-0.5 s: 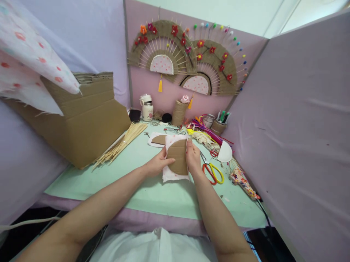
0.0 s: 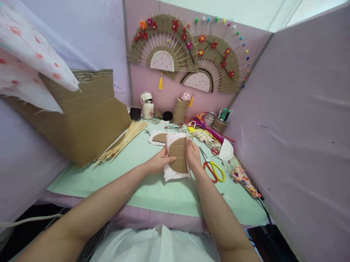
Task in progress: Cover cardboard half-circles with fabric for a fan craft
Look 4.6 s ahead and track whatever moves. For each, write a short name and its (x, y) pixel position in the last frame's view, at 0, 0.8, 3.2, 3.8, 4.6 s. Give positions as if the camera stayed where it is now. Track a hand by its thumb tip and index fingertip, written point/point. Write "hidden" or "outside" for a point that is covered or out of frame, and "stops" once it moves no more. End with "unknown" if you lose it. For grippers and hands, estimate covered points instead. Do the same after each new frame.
cardboard half-circle with floral fabric: (177, 156) (170, 146) (166, 142) (157, 140) (151, 126)
left hand: (177, 158)/(176, 142) (172, 150)/(167, 136) (172, 147)/(173, 140) (156, 141)/(157, 133) (154, 130)/(151, 117)
right hand: (189, 137)/(181, 145) (177, 144)/(173, 144) (174, 147)/(175, 142) (204, 166)/(205, 164) (209, 177)/(209, 176)

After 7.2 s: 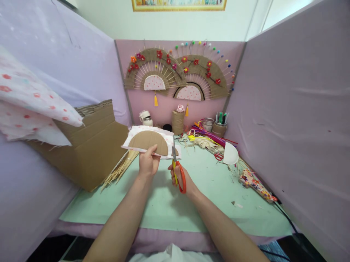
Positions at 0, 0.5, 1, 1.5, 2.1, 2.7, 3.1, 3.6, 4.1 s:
left hand: (158, 144)/(149, 136) (159, 145)/(150, 137) (161, 145)/(151, 137) (159, 145)/(149, 137) (157, 145)/(149, 135) (158, 146)/(152, 136) (156, 145)/(150, 135) (152, 147)/(147, 136) (154, 150)/(151, 139)

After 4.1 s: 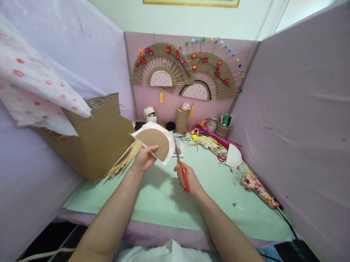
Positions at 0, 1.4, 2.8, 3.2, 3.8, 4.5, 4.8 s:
cardboard half-circle with floral fabric: (154, 141) (154, 144) (149, 142) (146, 141) stops
left hand: (158, 146)/(156, 135) (156, 148)/(156, 135) (148, 147)/(152, 134) (144, 145)/(149, 134) stops
right hand: (176, 164)/(175, 172) (174, 167)/(176, 174) (174, 166)/(176, 175) (183, 161)/(180, 168) (177, 167)/(174, 179) stops

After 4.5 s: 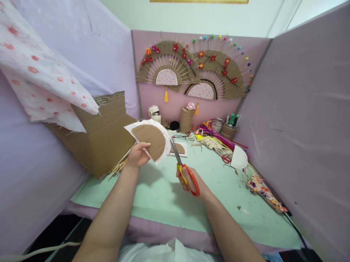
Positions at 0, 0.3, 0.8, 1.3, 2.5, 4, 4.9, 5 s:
cardboard half-circle with floral fabric: (151, 140) (151, 139) (151, 139) (151, 139) (152, 140) (155, 143) (166, 151) (166, 153)
red and yellow handled scissors: (182, 167) (182, 166) (182, 166) (182, 166) (181, 166) (182, 165) (202, 157) (203, 157)
left hand: (150, 144)/(153, 133) (150, 144)/(154, 132) (150, 144)/(154, 133) (150, 144)/(154, 132) (150, 143)/(153, 132) (152, 146)/(158, 136) (162, 152)/(168, 145) (163, 154)/(170, 147)
right hand: (183, 165)/(179, 176) (183, 165)/(179, 176) (183, 164)/(179, 175) (183, 164)/(179, 175) (178, 168)/(177, 176) (178, 169)/(181, 176) (193, 155)/(194, 164) (195, 155)/(196, 162)

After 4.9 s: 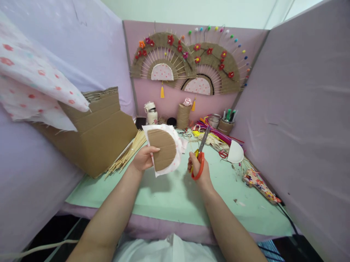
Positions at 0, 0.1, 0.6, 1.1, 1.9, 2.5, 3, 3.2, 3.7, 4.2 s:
cardboard half-circle with floral fabric: (162, 148) (163, 150) (173, 156) (176, 158) (152, 139) (156, 141) (155, 141) (155, 141) (154, 141) (156, 143)
red and yellow handled scissors: (199, 154) (200, 153) (198, 154) (201, 153) (181, 162) stops
left hand: (158, 150)/(165, 142) (160, 152)/(167, 145) (170, 157)/(176, 151) (176, 159)/(182, 152) (151, 139)/(154, 130) (155, 141)/(159, 133) (155, 141)/(159, 133) (154, 141)/(158, 133) (153, 141)/(157, 133) (155, 143)/(159, 135)
right hand: (190, 151)/(191, 160) (192, 151)/(193, 158) (188, 155)/(187, 157) (188, 154)/(191, 157) (176, 163)/(177, 171) (175, 164)/(178, 172) stops

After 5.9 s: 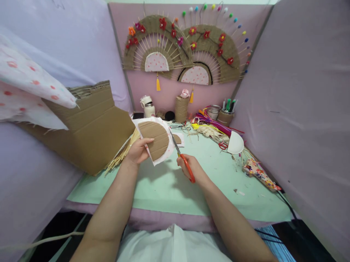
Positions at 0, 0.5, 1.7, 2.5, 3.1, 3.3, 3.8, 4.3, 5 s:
cardboard half-circle with floral fabric: (155, 139) (154, 140) (154, 143) (155, 144) (155, 143) (154, 142) (154, 146) (152, 147) (152, 150)
left hand: (154, 140)/(157, 130) (151, 136)/(156, 131) (150, 137)/(157, 133) (151, 140)/(158, 136) (150, 139)/(157, 135) (150, 138)/(156, 135) (150, 141)/(157, 139) (149, 142)/(156, 143) (151, 145)/(158, 143)
right hand: (174, 157)/(180, 165) (175, 158)/(179, 165) (176, 160)/(177, 165) (176, 159)/(178, 165) (178, 161)/(182, 166) (176, 158)/(179, 163) (177, 158)/(182, 162) (180, 162)/(184, 164) (181, 163)/(185, 164)

